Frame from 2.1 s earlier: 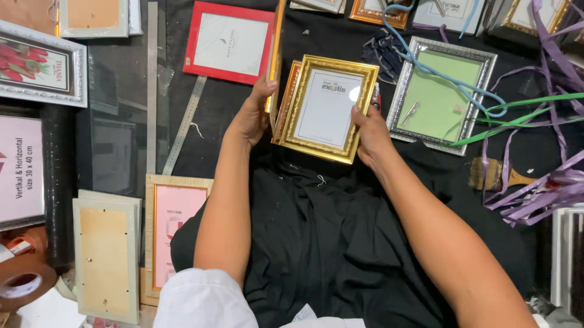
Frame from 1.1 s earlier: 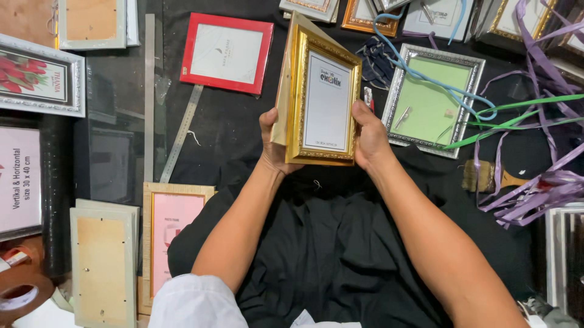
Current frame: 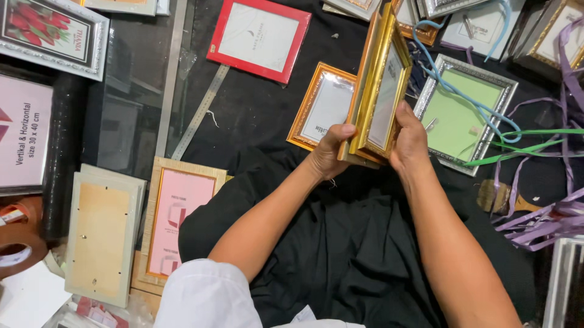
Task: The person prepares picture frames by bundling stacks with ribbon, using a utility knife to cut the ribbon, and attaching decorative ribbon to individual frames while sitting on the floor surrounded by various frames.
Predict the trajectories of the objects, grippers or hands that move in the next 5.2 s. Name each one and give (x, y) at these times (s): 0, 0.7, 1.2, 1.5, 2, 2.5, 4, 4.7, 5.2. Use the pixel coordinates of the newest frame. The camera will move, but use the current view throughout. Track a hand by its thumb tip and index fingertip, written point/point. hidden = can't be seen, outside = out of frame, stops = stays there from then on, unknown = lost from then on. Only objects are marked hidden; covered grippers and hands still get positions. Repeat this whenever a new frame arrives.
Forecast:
orange-gold picture frame: (324, 109) (331, 113) (337, 115) (339, 115) (341, 117) (343, 113) (340, 114) (350, 120) (346, 110)
ornate yellow-gold picture frame: (385, 89) (416, 85) (429, 89) (423, 97) (416, 102) (436, 104) (354, 122) (345, 124) (343, 100)
gold picture frame with beige back: (367, 87) (400, 100) (415, 103) (413, 110) (408, 114) (431, 120) (350, 133) (345, 129) (343, 90)
left hand: (355, 130)/(379, 111) (318, 121)/(295, 110) (312, 114)/(298, 113) (316, 113)/(300, 114) (327, 125)/(305, 119) (322, 116)/(305, 116) (312, 101)/(310, 111) (326, 108)/(311, 108) (314, 100)/(304, 91)
right hand: (400, 100)/(390, 94) (448, 95)/(453, 90) (457, 92)/(472, 88) (450, 99)/(469, 95) (442, 97)/(460, 90) (459, 99)/(468, 81) (376, 119)/(383, 105) (364, 119)/(372, 111) (365, 115)/(388, 83)

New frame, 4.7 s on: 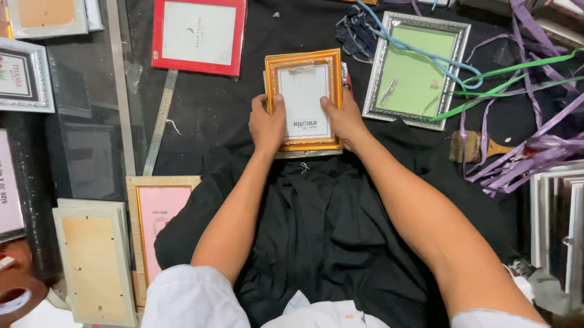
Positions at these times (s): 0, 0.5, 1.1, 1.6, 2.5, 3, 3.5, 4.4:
orange-gold picture frame: (305, 101) (294, 92) (292, 97) (292, 97) (300, 109) stops
ornate yellow-gold picture frame: (304, 106) (292, 82) (291, 80) (292, 83) hidden hidden hidden hidden
gold picture frame with beige back: (305, 111) (289, 73) (288, 70) (290, 73) hidden hidden hidden hidden
green ribbon: (502, 87) (502, 87) (502, 87) (502, 87) (502, 87) (502, 87) (502, 72) (307, 57)
left hand: (278, 95)/(266, 97) (262, 89)/(253, 82) (241, 88)/(246, 73) (245, 95)/(255, 85) (273, 90)/(271, 108) (268, 74)/(244, 77) (284, 76)/(273, 77) (115, 61)/(149, 60)
right hand: (320, 97)/(330, 87) (316, 93)/(331, 55) (320, 102)/(329, 68) (312, 110)/(326, 77) (321, 107)/(329, 105) (394, 98)/(421, 98) (394, 96)/(415, 92) (552, 38)/(541, 37)

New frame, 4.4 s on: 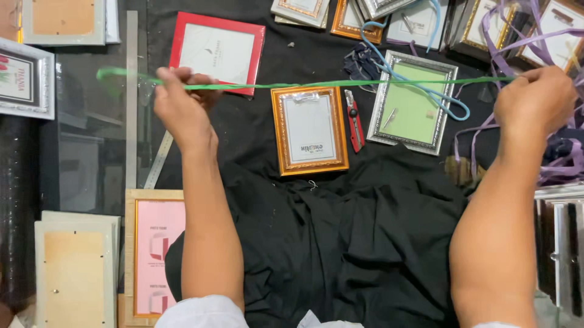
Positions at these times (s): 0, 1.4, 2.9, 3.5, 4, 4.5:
green ribbon: (319, 84) (380, 97) (322, 120) (312, 103) (310, 95) (317, 85)
left hand: (160, 71)/(188, 73) (348, 148)/(335, 114) (301, 120)/(302, 125) (280, 97)/(278, 99) (266, 91)/(270, 92) (265, 90)/(268, 90)
right hand: (527, 83)/(518, 82) (338, 106)/(344, 101) (345, 117)/(340, 118) (345, 107)/(342, 109) (348, 91)/(342, 97) (361, 77)/(356, 83)

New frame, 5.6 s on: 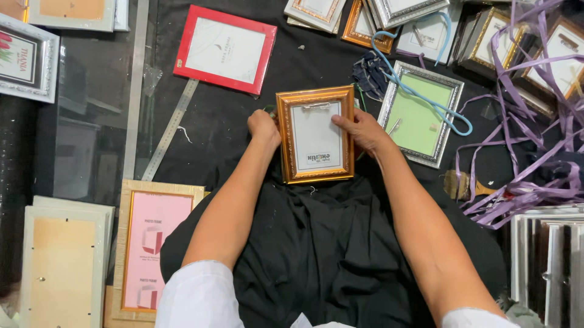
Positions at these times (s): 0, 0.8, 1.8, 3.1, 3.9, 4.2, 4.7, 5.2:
green ribbon: (360, 98) (362, 117) (364, 132) (350, 149) (333, 139) (328, 142) (329, 143) (324, 146)
left hand: (264, 111)/(270, 109) (286, 139)/(279, 138) (287, 137)/(281, 140) (313, 133)/(312, 136) (322, 132)/(321, 128) (305, 141)/(326, 138) (314, 142)/(320, 140) (322, 135)/(321, 132)
right hand: (329, 116)/(336, 115) (327, 109)/(331, 118) (335, 189)/(347, 138) (318, 136)/(315, 133) (316, 140)/(308, 148) (310, 146)/(310, 153) (307, 147)/(306, 154) (311, 145)/(307, 150)

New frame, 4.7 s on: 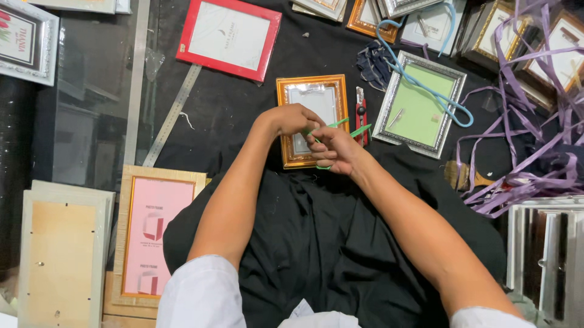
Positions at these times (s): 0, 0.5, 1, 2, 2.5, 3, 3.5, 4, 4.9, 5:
orange-gold picture frame: (314, 121) (314, 121) (314, 121) (314, 121) (314, 121) (318, 121) (305, 114) (323, 101) (328, 103) (328, 103)
ornate yellow-gold picture frame: hidden hidden hidden hidden hidden hidden hidden (331, 111) (317, 103) (317, 104)
gold picture frame with beige back: hidden hidden hidden hidden hidden hidden hidden (339, 119) (307, 104) (308, 104)
green ribbon: (332, 128) (327, 131) (323, 127) (314, 121) (314, 121) (315, 122) (292, 114) (327, 102) stops
left hand: (318, 127)/(324, 125) (326, 120)/(325, 117) (309, 128)/(325, 126) (313, 101)/(309, 95) (316, 92)/(310, 87) (317, 87)/(310, 87) (286, 78)/(278, 82) (305, 86)/(302, 91) (322, 128)/(334, 148) (323, 126)/(334, 147)
right hand: (311, 131)/(309, 138) (314, 130)/(310, 134) (309, 137)/(309, 140) (321, 146)/(324, 145) (321, 158)/(318, 149) (322, 177)/(320, 181) (323, 159)/(320, 159) (349, 121)/(341, 122) (344, 117)/(334, 101) (344, 121)/(334, 104)

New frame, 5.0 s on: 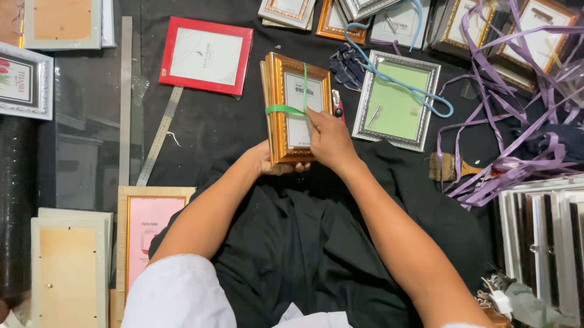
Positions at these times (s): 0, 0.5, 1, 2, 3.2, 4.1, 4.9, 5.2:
orange-gold picture frame: (301, 109) (294, 103) (300, 83) (313, 141) (255, 168) (302, 154) (300, 156) (296, 149)
ornate yellow-gold picture frame: (292, 111) (286, 105) (294, 82) (320, 134) (248, 177) hidden hidden hidden
gold picture frame with beige back: (283, 113) (277, 108) (287, 84) (325, 131) (243, 183) hidden hidden hidden
green ribbon: (297, 110) (294, 101) (298, 74) (310, 90) (282, 153) (295, 186) (302, 152) (298, 141)
left hand: (304, 132)/(316, 152) (301, 131)/(315, 144) (302, 120)/(308, 120) (318, 130)/(302, 128) (233, 175)/(221, 177) (300, 172)/(292, 176) (310, 182)/(306, 186) (294, 156)/(292, 160)
right hand: (315, 125)/(304, 110) (299, 162)/(304, 112) (290, 139)/(308, 100) (324, 97)/(324, 113) (298, 144)/(306, 142) (295, 136)/(302, 145) (315, 163)/(314, 167) (308, 144)/(310, 148)

